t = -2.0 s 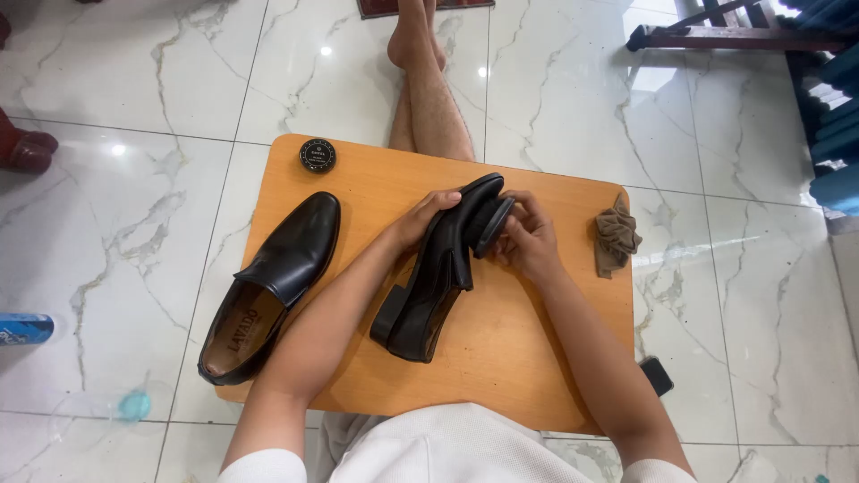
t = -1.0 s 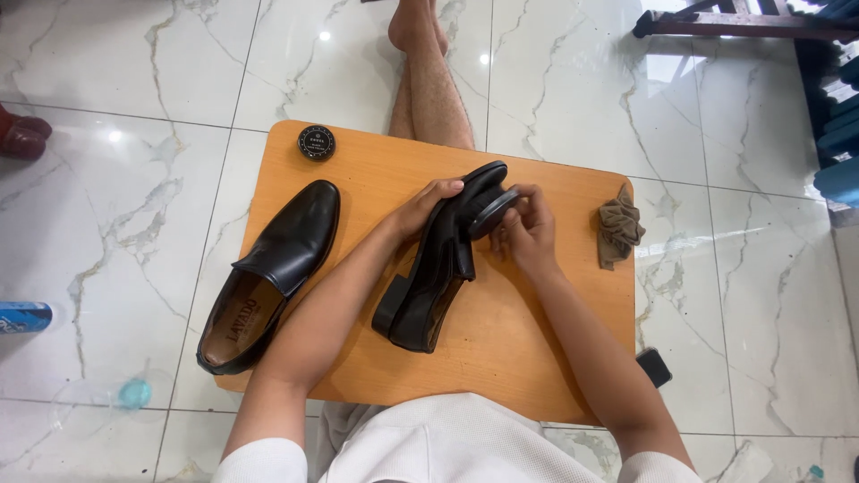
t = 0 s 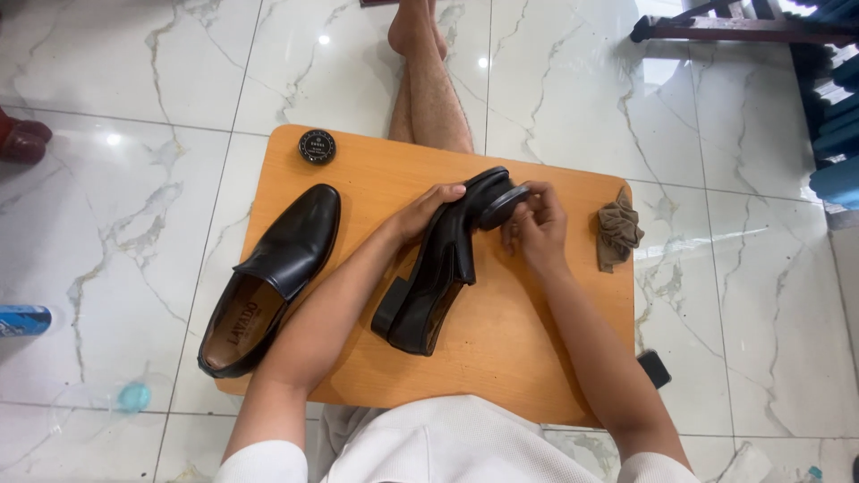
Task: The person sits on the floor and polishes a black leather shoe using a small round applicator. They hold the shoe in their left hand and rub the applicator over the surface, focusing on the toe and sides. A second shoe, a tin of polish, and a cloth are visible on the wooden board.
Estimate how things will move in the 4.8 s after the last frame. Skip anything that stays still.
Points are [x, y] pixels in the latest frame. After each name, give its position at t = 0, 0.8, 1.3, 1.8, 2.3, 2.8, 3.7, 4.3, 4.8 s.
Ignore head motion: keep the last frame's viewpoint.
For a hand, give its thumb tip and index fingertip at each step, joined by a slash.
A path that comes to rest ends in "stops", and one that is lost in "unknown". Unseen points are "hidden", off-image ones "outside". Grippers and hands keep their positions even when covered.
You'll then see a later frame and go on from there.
left hand: [458, 190]/[476, 190] [457, 186]/[473, 183] [459, 190]/[479, 192] [453, 185]/[469, 191] [459, 189]/[475, 190] [456, 186]/[471, 189] [469, 191]/[493, 190] [453, 177]/[473, 171] [451, 179]/[473, 173]
right hand: [522, 200]/[523, 189] [512, 208]/[514, 196] [531, 196]/[532, 188] [511, 208]/[515, 196] [530, 195]/[530, 186] [527, 199]/[519, 200] [516, 196]/[536, 213] [477, 226]/[505, 199] [480, 216]/[516, 174]

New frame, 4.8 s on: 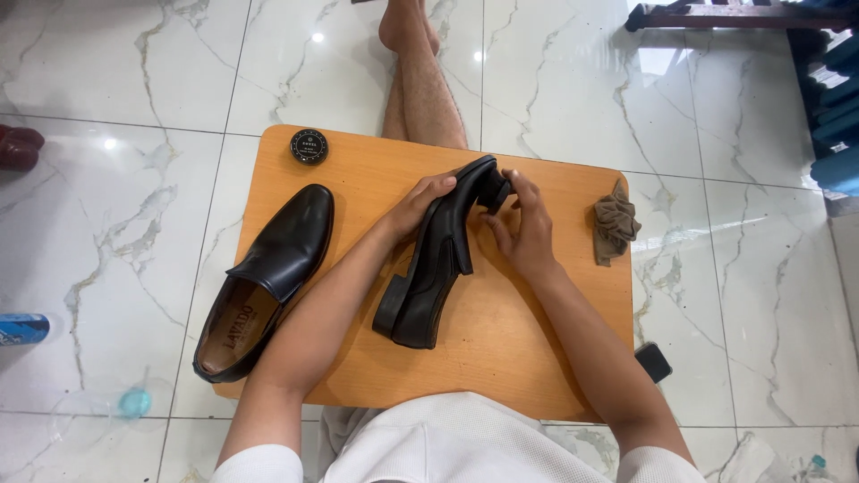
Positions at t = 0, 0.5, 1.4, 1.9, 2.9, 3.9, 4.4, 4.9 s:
right hand: [478, 211]/[514, 168] [479, 214]/[510, 174] [480, 209]/[513, 165] [477, 211]/[512, 168] [476, 207]/[508, 164] [465, 224]/[495, 168] [471, 215]/[509, 164] [468, 224]/[500, 169]

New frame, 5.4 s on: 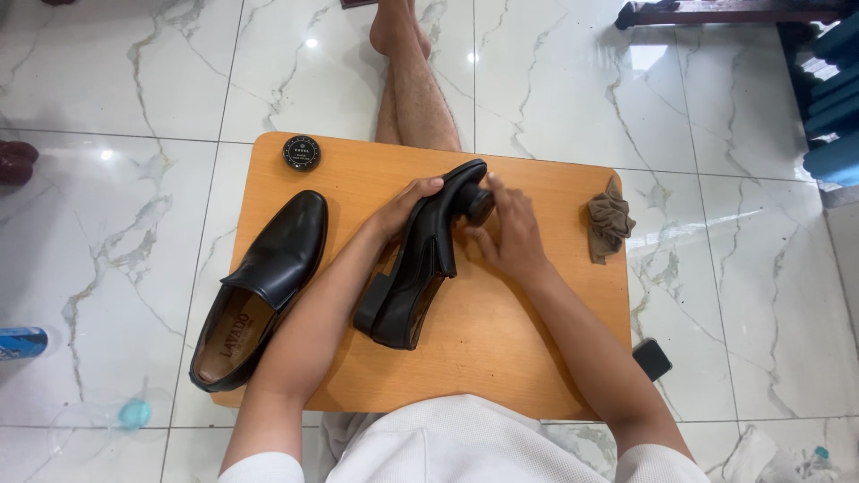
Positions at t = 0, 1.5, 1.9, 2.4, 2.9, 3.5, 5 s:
black leather loafer: [419, 256] [419, 255] [421, 253] [422, 256] [422, 261] [414, 248] [414, 234]
black shoe polish brush: [475, 204] [472, 206] [485, 190] [476, 206] [496, 200] [453, 228] [458, 230]
left hand: [436, 182]/[455, 183] [435, 183]/[452, 182] [433, 182]/[448, 175] [438, 180]/[461, 178] [442, 188]/[466, 182] [423, 175]/[442, 180] [401, 157]/[428, 157]
right hand: [464, 227]/[492, 175] [460, 231]/[486, 175] [469, 213]/[503, 162] [459, 230]/[488, 176] [472, 222]/[510, 168] [448, 252]/[464, 196] [468, 255]/[452, 198]

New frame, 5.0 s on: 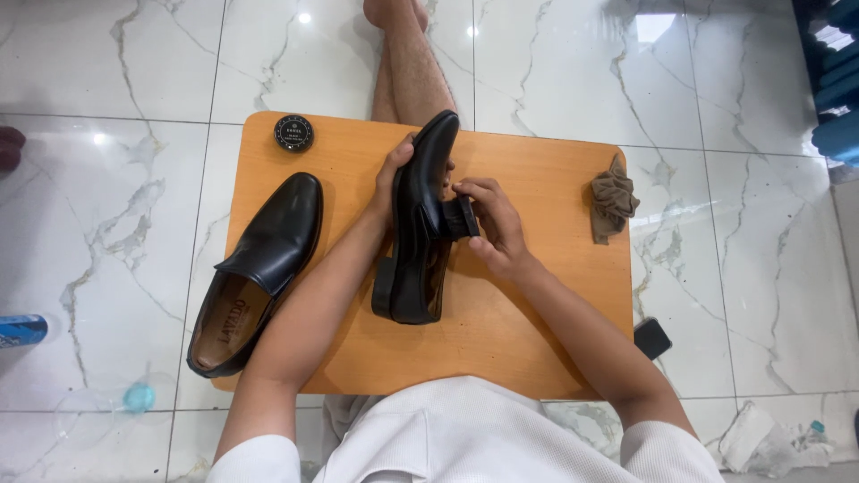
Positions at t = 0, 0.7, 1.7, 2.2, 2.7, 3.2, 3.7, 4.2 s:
black shoe polish brush: [460, 217] [471, 173] [472, 158] [461, 184] [478, 161] [467, 181] [474, 169] [483, 157]
left hand: [403, 142]/[430, 143] [417, 151]/[433, 156] [428, 164]/[426, 149] [424, 159]/[415, 143] [433, 161]/[424, 145] [426, 158]/[440, 147] [416, 152]/[434, 142] [425, 158]/[443, 143]
right hand: [470, 243]/[455, 185] [465, 182]/[489, 190] [466, 173]/[484, 172] [448, 199]/[463, 161] [470, 166]/[489, 146] [452, 194]/[471, 158] [461, 184]/[476, 152] [480, 163]/[494, 140]

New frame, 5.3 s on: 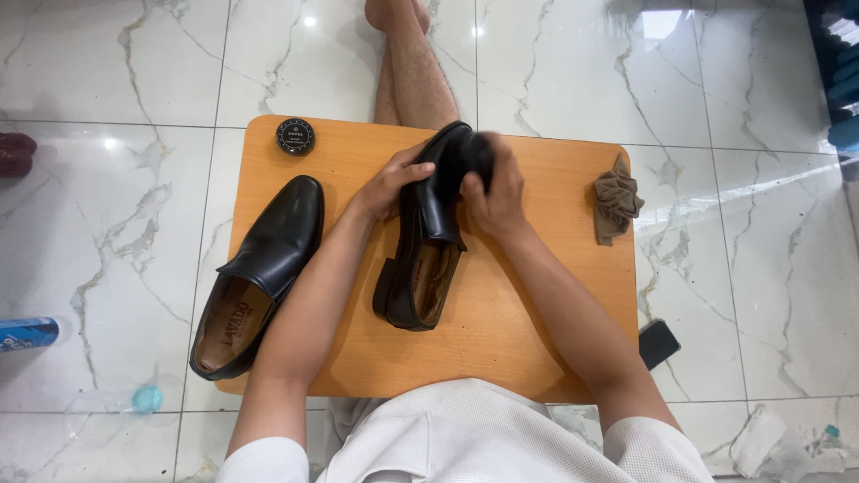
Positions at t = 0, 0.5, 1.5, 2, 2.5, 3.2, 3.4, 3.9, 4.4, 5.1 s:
black leather loafer: [424, 228] [421, 239] [417, 241] [417, 240] [417, 238] [422, 239] [422, 239] [422, 239] [423, 241] [411, 248]
right hand: [465, 178]/[482, 133] [477, 174]/[489, 136] [473, 181]/[480, 139] [481, 165]/[483, 134] [473, 178]/[476, 142] [479, 163]/[483, 137] [470, 177]/[477, 138] [479, 178]/[481, 132] [478, 173]/[489, 125] [483, 151]/[480, 178]

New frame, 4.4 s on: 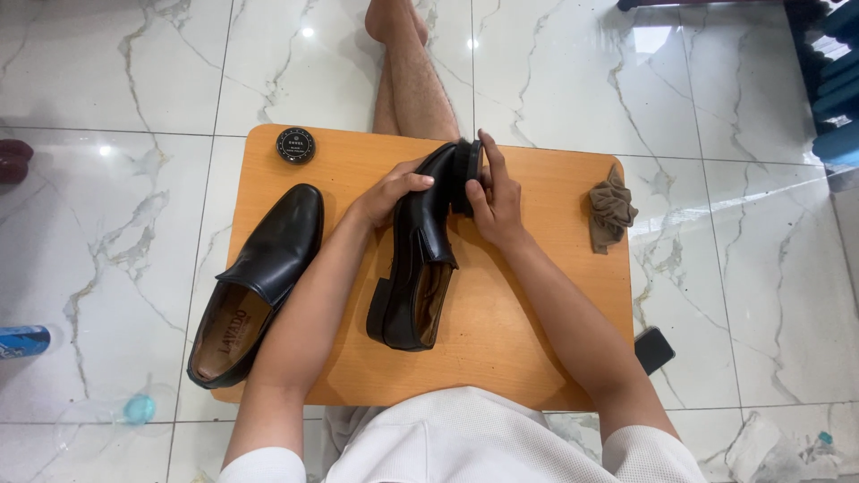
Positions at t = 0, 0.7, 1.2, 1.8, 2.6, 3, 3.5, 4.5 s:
black leather loafer: [419, 247] [407, 254] [407, 248] [407, 246] [406, 250] [400, 244] [396, 249] [393, 245]
black shoe polish brush: [467, 174] [465, 177] [465, 172] [470, 159] [479, 158] [460, 184] [460, 192] [469, 169]
left hand: [425, 184]/[444, 172] [428, 183]/[453, 153] [428, 178]/[454, 147] [428, 175]/[454, 147] [430, 180]/[454, 151] [427, 176]/[452, 148] [423, 179]/[456, 149] [417, 168]/[439, 164]
right hand: [473, 180]/[484, 133] [478, 158]/[475, 185] [481, 159]/[475, 173] [496, 143]/[482, 159] [506, 137]/[489, 169] [468, 163]/[467, 183] [483, 169]/[471, 173] [493, 151]/[480, 168]

